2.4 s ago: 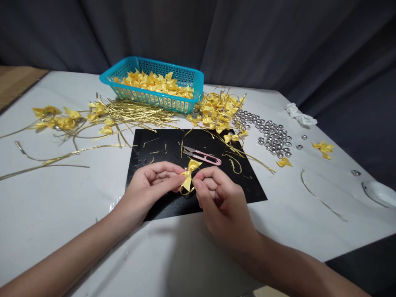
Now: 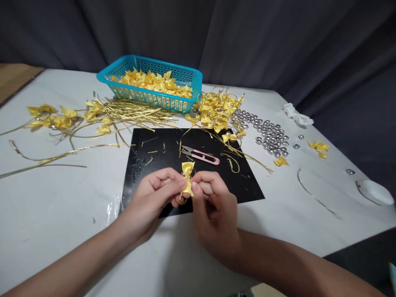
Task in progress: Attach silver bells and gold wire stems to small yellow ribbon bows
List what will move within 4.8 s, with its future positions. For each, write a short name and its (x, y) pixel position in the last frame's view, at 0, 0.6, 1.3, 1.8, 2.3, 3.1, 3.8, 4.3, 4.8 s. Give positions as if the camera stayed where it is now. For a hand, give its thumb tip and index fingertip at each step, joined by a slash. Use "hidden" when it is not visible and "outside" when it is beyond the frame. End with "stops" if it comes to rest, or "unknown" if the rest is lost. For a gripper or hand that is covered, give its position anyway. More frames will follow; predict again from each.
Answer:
yellow ribbon bow with gold wire and bell: (187, 178) (183, 176) (181, 174) (182, 175) (178, 171) (184, 178) (185, 186) (183, 182) (184, 182)
left hand: (190, 181)/(182, 192) (185, 178)/(178, 189) (184, 176)/(178, 187) (182, 178)/(178, 185) (177, 174)/(173, 180) (185, 184)/(179, 188) (187, 189)/(181, 193) (184, 187)/(182, 189) (185, 186)/(183, 187)
right hand: (193, 183)/(188, 187) (187, 179)/(187, 179) (188, 182)/(185, 184) (185, 183)/(185, 181) (187, 177)/(186, 178) (193, 177)/(187, 179) (193, 179)/(187, 185) (214, 167)/(210, 173) (240, 146)/(238, 150)

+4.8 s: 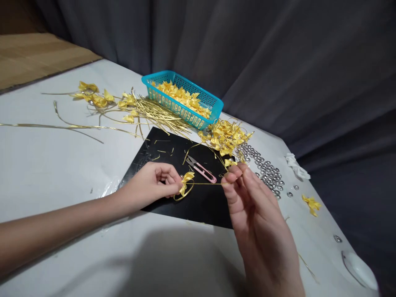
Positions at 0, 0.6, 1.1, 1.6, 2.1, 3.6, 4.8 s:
yellow ribbon bow with gold wire and bell: (184, 183) (186, 184) (187, 184) (188, 181) (188, 180) (191, 178) (185, 184)
left hand: (182, 189)/(181, 189) (184, 191)/(181, 192) (188, 186)/(182, 191) (186, 179)/(187, 181) (187, 183)/(187, 181) (188, 182)/(189, 180) (190, 177)/(188, 186)
right hand: (241, 169)/(239, 172) (260, 180)/(241, 175) (257, 171)/(252, 168) (230, 175)/(227, 165) (246, 175)/(242, 163) (191, 179)/(201, 189) (184, 179)/(203, 192)

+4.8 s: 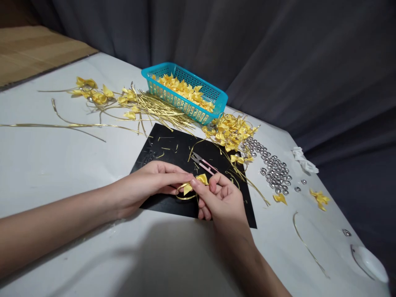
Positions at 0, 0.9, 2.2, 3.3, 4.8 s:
yellow ribbon bow with gold wire and bell: (194, 183) (187, 175) (186, 167) (186, 171) (182, 159)
left hand: (199, 175)/(196, 185) (186, 170)/(185, 181) (187, 164)/(186, 169) (190, 168)/(187, 175) (185, 159)/(185, 159)
right hand: (192, 178)/(212, 190) (189, 185)/(205, 184) (184, 185)/(185, 192) (199, 185)/(200, 196) (202, 179)/(200, 188)

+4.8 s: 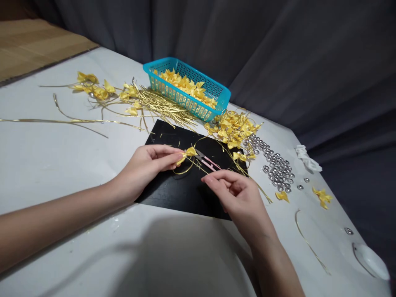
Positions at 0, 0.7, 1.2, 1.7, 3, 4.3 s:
yellow ribbon bow with gold wire and bell: (185, 155) (186, 159) (194, 175) (195, 181) (190, 159) (193, 184)
left hand: (188, 156)/(188, 155) (188, 159)/(187, 160) (197, 174)/(196, 177) (198, 177)/(197, 181) (192, 160)/(191, 160) (197, 185)/(195, 193)
right hand: (205, 176)/(204, 185) (253, 240)/(244, 210) (206, 184)/(201, 181) (196, 183)/(198, 197) (200, 174)/(194, 193) (202, 183)/(198, 186)

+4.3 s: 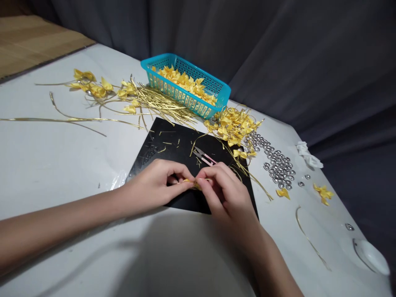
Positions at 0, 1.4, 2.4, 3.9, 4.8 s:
yellow ribbon bow with gold wire and bell: (192, 182) (193, 170) (188, 169) (190, 168) (191, 171)
left hand: (197, 183)/(195, 191) (195, 168)/(195, 171) (193, 166)/(191, 171) (193, 167)/(191, 169) (198, 170)/(194, 173)
right hand: (202, 181)/(197, 184) (198, 182)/(189, 178) (209, 176)/(205, 182) (194, 185)/(186, 186) (195, 182)/(191, 183)

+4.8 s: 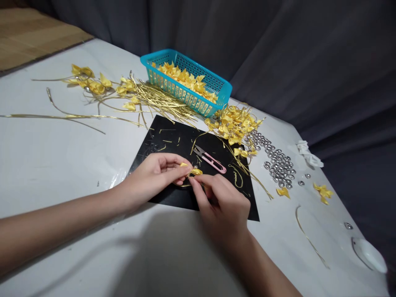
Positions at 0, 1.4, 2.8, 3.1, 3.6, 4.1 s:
yellow ribbon bow with gold wire and bell: (191, 170) (193, 177) (193, 178) (193, 180) (189, 192) (190, 189)
left hand: (198, 168)/(195, 172) (199, 175)/(196, 180) (194, 176)/(192, 180) (193, 178)/(193, 182) (186, 193)/(188, 197) (189, 192)/(189, 194)
right hand: (195, 181)/(191, 182) (202, 174)/(199, 177) (258, 161)/(259, 164) (257, 160)/(263, 162) (238, 161)/(250, 161) (247, 160)/(262, 160)

